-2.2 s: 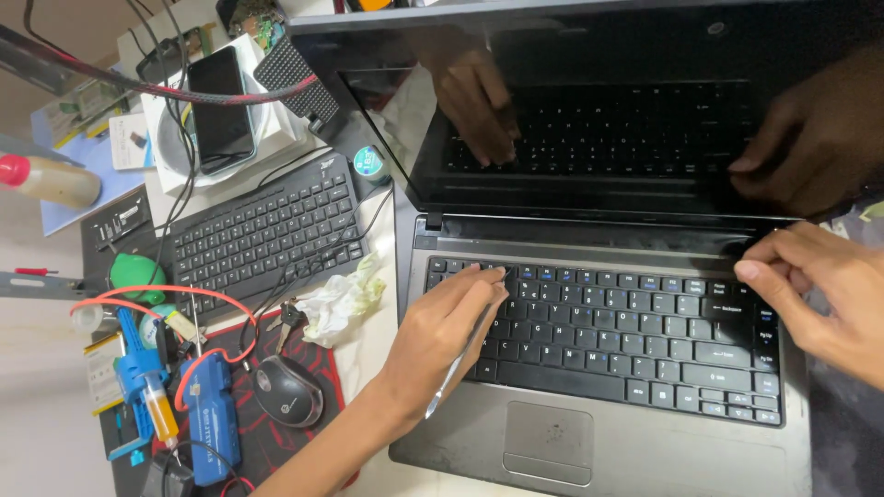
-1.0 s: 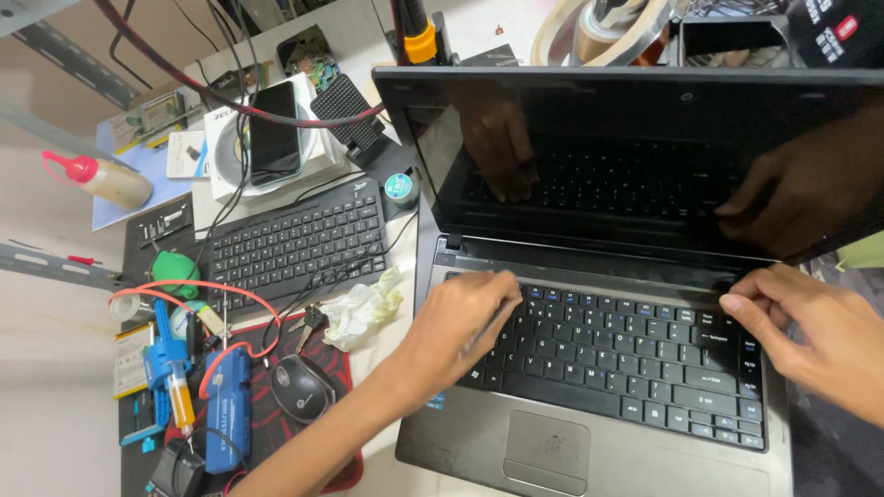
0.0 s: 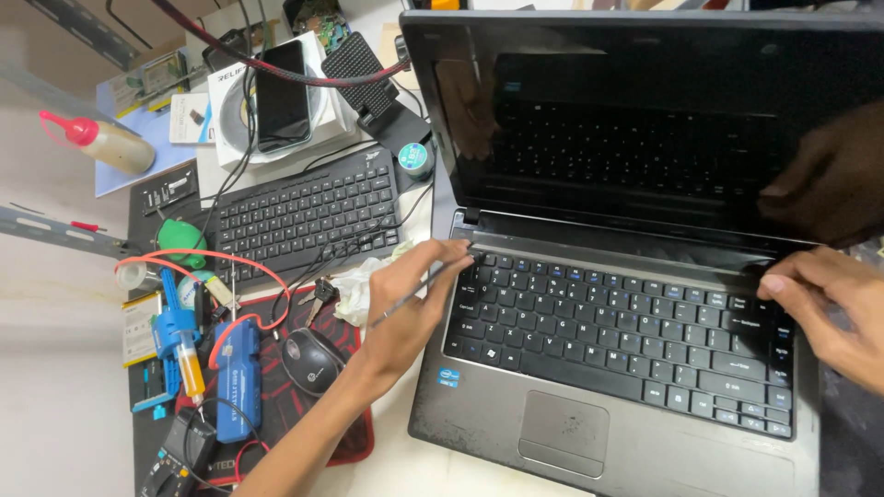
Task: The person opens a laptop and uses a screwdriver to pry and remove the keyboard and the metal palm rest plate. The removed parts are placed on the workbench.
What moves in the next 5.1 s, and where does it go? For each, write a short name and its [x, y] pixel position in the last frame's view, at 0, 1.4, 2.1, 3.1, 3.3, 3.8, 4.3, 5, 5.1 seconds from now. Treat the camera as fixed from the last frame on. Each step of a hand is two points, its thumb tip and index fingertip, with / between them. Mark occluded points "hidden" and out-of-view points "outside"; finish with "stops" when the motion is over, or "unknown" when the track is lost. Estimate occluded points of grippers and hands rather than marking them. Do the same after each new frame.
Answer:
thin metal pry tool: [420, 287] [546, 339] [633, 349] [641, 344] outside outside [860, 301] [857, 282] outside
left hand: [463, 261]/[457, 253] [579, 297]/[576, 257] [664, 313]/[668, 264] [633, 312]/[675, 246] [665, 310]/[672, 233] [680, 311]/[657, 261] [679, 308]/[657, 263] [668, 305]/[645, 265] [667, 305]/[643, 265]
right hand: [769, 281]/[770, 288] [754, 278]/[764, 281] [758, 268]/[761, 270] [680, 354]/[661, 334] [807, 341]/[809, 342] outside [849, 323]/[861, 304] [827, 306]/[833, 296] [838, 303]/[840, 292]

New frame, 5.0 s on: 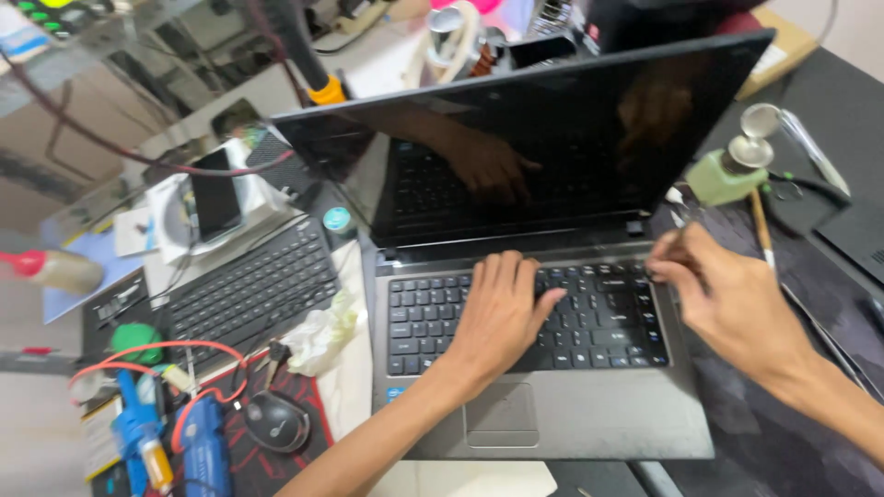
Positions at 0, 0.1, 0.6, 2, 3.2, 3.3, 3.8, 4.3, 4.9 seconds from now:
thin metal pry tool: [675, 242] [695, 229] [738, 235] [734, 247] [742, 353] [748, 371] [720, 378] stops
left hand: [556, 292]/[531, 266] [555, 292]/[529, 266] [555, 294]/[527, 266] [621, 264]/[582, 246] [618, 271]/[584, 243] [618, 272]/[582, 247] [618, 269]/[578, 248] [617, 266]/[573, 259] [582, 283]/[558, 265]
right hand: [659, 264]/[661, 255] [669, 261]/[670, 252] [699, 255]/[698, 247] [694, 267]/[699, 256] [734, 376]/[739, 345] [743, 397]/[746, 364] [738, 416]/[754, 377] [666, 274]/[674, 250] [634, 267]/[641, 266]

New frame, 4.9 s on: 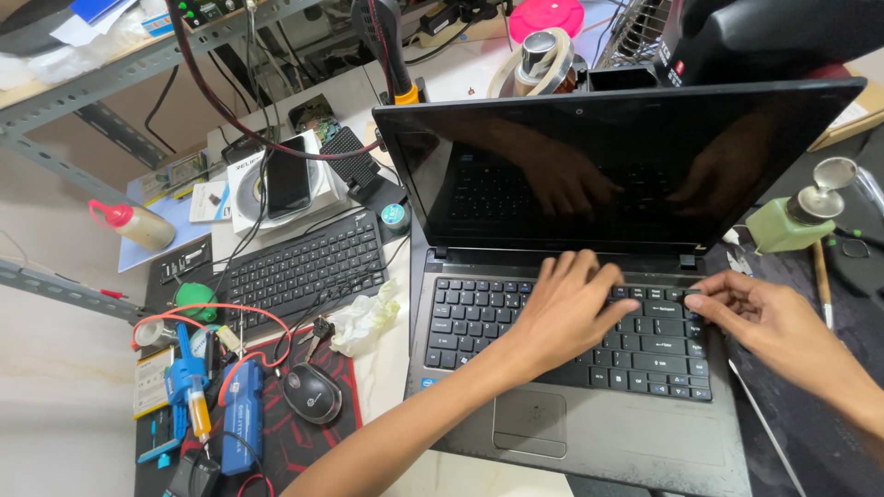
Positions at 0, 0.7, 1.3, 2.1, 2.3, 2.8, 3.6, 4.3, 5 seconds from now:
thin metal pry tool: [762, 428] [762, 428] [762, 428] [762, 428] [736, 403] [668, 341] [557, 239] [540, 232] [368, 274]
left hand: [635, 308]/[611, 287] [526, 290]/[510, 277] [525, 284]/[512, 285] [521, 286]/[513, 271] [522, 285]/[513, 274] [515, 289]/[516, 282] [523, 283]/[520, 273] [504, 270]/[504, 270] [386, 303]/[416, 299]

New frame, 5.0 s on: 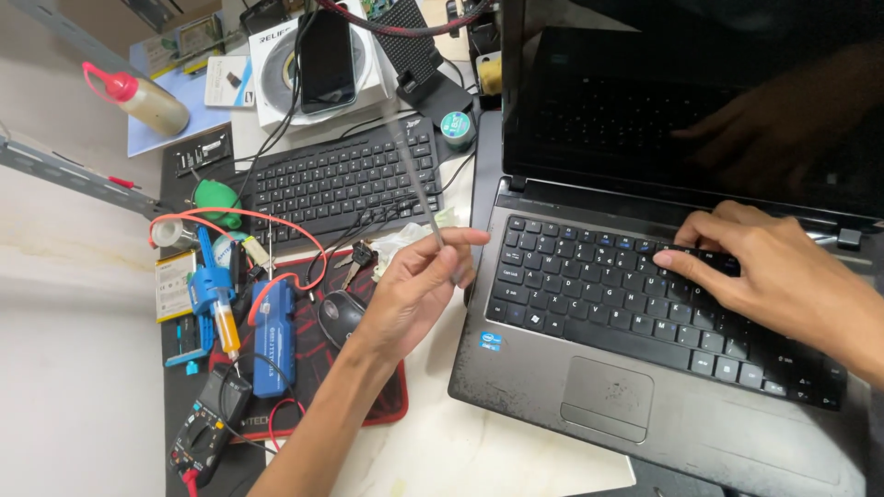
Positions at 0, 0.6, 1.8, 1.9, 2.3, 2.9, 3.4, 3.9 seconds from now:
thin metal pry tool: [425, 204] [422, 199] [494, 221] [475, 218] [419, 223] [435, 256] [469, 222] [469, 255]
left hand: [446, 245]/[482, 242] [485, 225]/[485, 222] [503, 240]/[496, 235] [498, 237]/[492, 235] [480, 239]/[479, 237] [491, 241]/[487, 235] [507, 221]/[496, 216] [508, 235]/[496, 233]
right hand: [657, 263]/[688, 250] [655, 266]/[686, 256] [653, 268]/[685, 258] [654, 269]/[685, 258] [659, 275]/[686, 257] [656, 274]/[684, 254] [654, 274]/[684, 258] [657, 282]/[686, 262]

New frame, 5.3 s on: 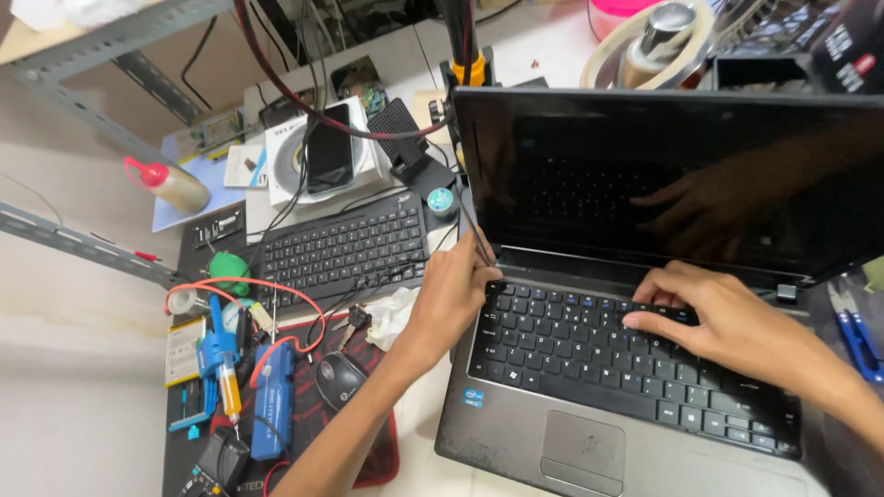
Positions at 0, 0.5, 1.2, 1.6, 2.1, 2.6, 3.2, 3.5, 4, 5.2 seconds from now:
thin metal pry tool: [472, 229] [469, 213] [448, 256] [575, 319] [608, 269] [598, 281] [421, 305] [431, 284] [449, 287] [438, 279]
left hand: [492, 266]/[484, 254] [495, 260]/[481, 251] [484, 270]/[479, 267] [553, 307]/[561, 283] [572, 286]/[567, 273] [565, 285]/[569, 261] [472, 291]/[491, 289] [458, 291]/[467, 271] [467, 296]/[464, 292] [466, 292]/[465, 290]
right hand: [621, 322]/[641, 302] [625, 325]/[640, 297] [620, 321]/[637, 300] [630, 315]/[639, 295] [657, 323]/[672, 309] [650, 319]/[668, 305] stops

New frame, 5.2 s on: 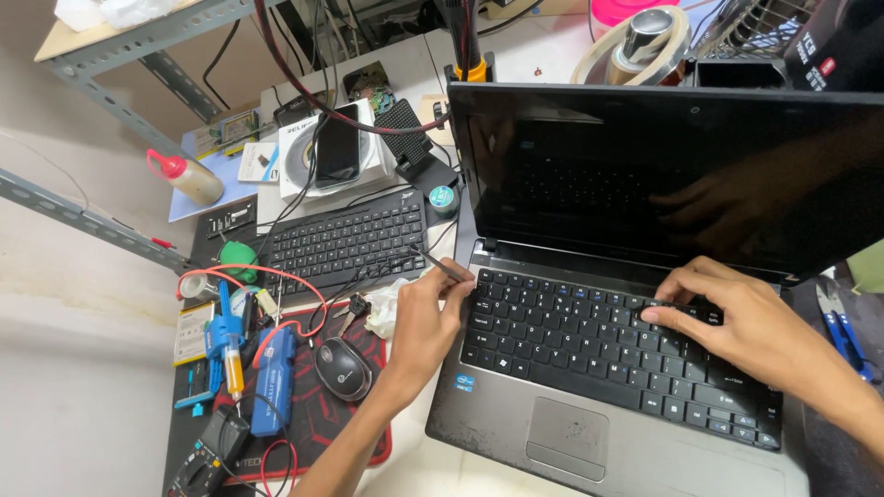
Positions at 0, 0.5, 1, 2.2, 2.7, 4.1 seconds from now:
thin metal pry tool: [442, 268] [426, 261] [401, 266] [751, 411] [858, 437] [873, 429]
black laptop keyboard with silver underside: [620, 353] [620, 347] [628, 428] [628, 453] [616, 446] [626, 452]
left hand: [468, 281]/[468, 280] [457, 273]/[458, 264] [432, 267]/[441, 259] [662, 401]/[683, 387] [710, 409]/[753, 386] outside/[698, 436]
right hand: [644, 318]/[660, 302] [643, 319]/[665, 299] [674, 492]/[689, 472] [719, 463]/[724, 410] [860, 452]/[877, 436] [866, 444]/outside

